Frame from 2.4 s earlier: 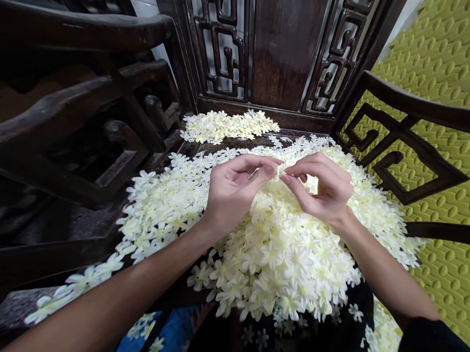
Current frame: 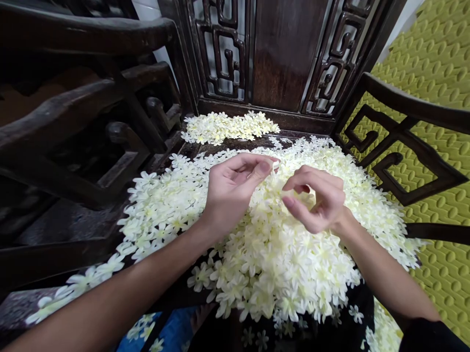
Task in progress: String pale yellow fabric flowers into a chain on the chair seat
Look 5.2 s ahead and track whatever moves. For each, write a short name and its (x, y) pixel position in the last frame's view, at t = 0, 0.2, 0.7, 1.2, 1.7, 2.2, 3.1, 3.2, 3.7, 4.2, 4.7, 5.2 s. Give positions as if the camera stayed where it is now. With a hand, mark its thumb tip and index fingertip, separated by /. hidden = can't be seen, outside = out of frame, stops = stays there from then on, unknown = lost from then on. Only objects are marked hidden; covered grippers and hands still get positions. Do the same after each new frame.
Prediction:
small stack of pale yellow fabric flowers: (275, 167) (280, 172) (281, 171) (280, 173) (280, 173) (274, 167) (281, 171) (281, 171) (276, 170) (281, 171) (280, 173) (265, 164)
right hand: (284, 199)/(285, 196) (285, 183)/(287, 174) (287, 181)/(287, 172) (283, 180)/(284, 177) (284, 179)/(286, 176) (285, 198)/(287, 199) (286, 179)/(286, 171) (285, 179)/(286, 172) (280, 195)/(280, 196) (287, 180)/(287, 171) (284, 181)/(285, 176) (278, 201)/(278, 202)

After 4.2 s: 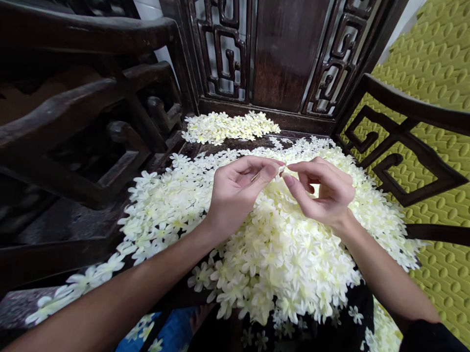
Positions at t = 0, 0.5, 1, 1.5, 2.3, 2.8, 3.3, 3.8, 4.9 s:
small stack of pale yellow fabric flowers: (282, 171) (281, 173) (267, 164) (281, 172) (281, 173) (279, 170) (281, 171) (280, 172) (274, 179)
left hand: (278, 166)/(279, 169) (279, 167)/(280, 170) (268, 160)/(270, 162) (279, 166)/(280, 171) (280, 166)/(281, 171) (276, 163)/(278, 166) (279, 164)/(281, 170) (280, 165)/(281, 170) (279, 168)/(273, 186)
right hand: (288, 180)/(289, 171) (285, 182)/(287, 176) (279, 201)/(279, 202) (286, 179)/(286, 173) (285, 181)/(286, 178) (287, 185)/(289, 180) (285, 179)/(287, 172) (286, 179)/(287, 173) (278, 191)/(282, 183)

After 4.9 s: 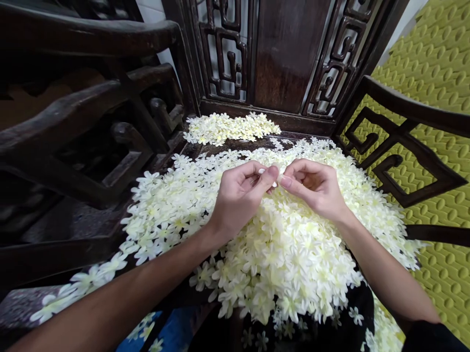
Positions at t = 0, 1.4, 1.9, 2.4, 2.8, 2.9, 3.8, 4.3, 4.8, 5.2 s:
small stack of pale yellow fabric flowers: hidden hidden hidden (226, 124) (263, 160) (263, 166) (270, 175) (273, 180) (276, 184) (278, 174)
left hand: (280, 169)/(274, 186) (295, 194)/(295, 167) (298, 213)/(290, 155) (278, 186)/(273, 161) (271, 177)/(267, 138) (271, 181)/(272, 150) (275, 186)/(284, 163) (285, 199)/(292, 173) (280, 188)/(289, 170) (276, 187)/(276, 168)
right hand: (279, 191)/(283, 184) (279, 138)/(280, 130) (228, 149)/(211, 147) (225, 125)/(212, 116) (266, 163)/(264, 147) (269, 172)/(267, 152) (267, 185)/(257, 173) (265, 197)/(268, 186) unknown

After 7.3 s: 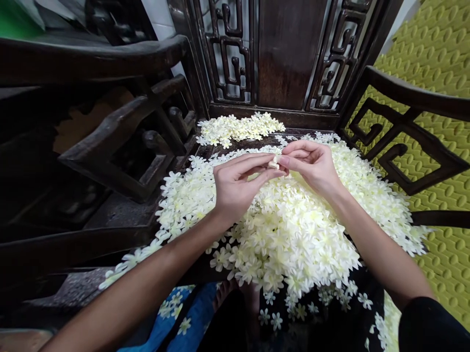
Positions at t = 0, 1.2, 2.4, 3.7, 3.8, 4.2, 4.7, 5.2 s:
left hand: (280, 176)/(277, 156) (268, 158)/(267, 152) (271, 161)/(271, 154) stops

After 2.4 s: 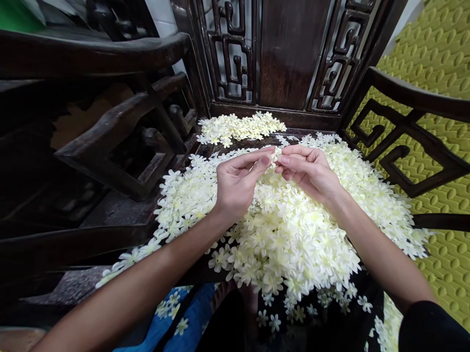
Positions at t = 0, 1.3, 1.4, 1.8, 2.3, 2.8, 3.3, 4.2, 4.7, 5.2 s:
small stack of pale yellow fabric flowers: (275, 155) (276, 156) (276, 157) (276, 156) (278, 157) (278, 157) (278, 157) (277, 160) (262, 154) (275, 159)
left hand: (272, 160)/(273, 154) (274, 160)/(273, 154) (274, 160)/(273, 153) (274, 160)/(273, 153) (275, 161)/(274, 153) (274, 161)/(274, 154) (274, 161)/(273, 154) (274, 161)/(275, 156) (262, 151)/(263, 154) (273, 158)/(273, 155)
right hand: (282, 160)/(281, 154) (282, 160)/(282, 154) (283, 160)/(282, 154) (283, 160)/(282, 154) (282, 161)/(282, 157) (282, 161)/(282, 157) (282, 161)/(282, 157) (281, 165)/(284, 152) (293, 156)/(296, 147) (278, 165)/(284, 154)

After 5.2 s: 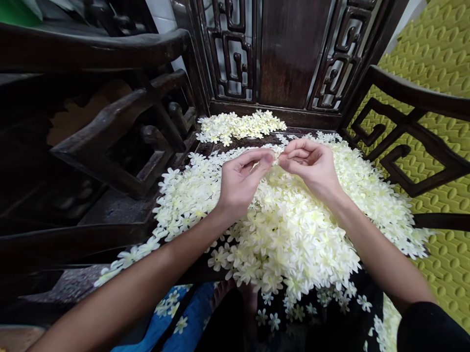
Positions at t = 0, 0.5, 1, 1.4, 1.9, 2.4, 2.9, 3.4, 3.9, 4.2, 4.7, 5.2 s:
right hand: (278, 164)/(284, 153) (279, 169)/(285, 156) (310, 156)/(304, 153) (284, 165)/(289, 152) (284, 167)/(287, 152) (282, 165)/(286, 153) (279, 172)/(284, 156) (284, 173)/(290, 155) (289, 166)/(294, 153) (278, 173)/(286, 155) stops

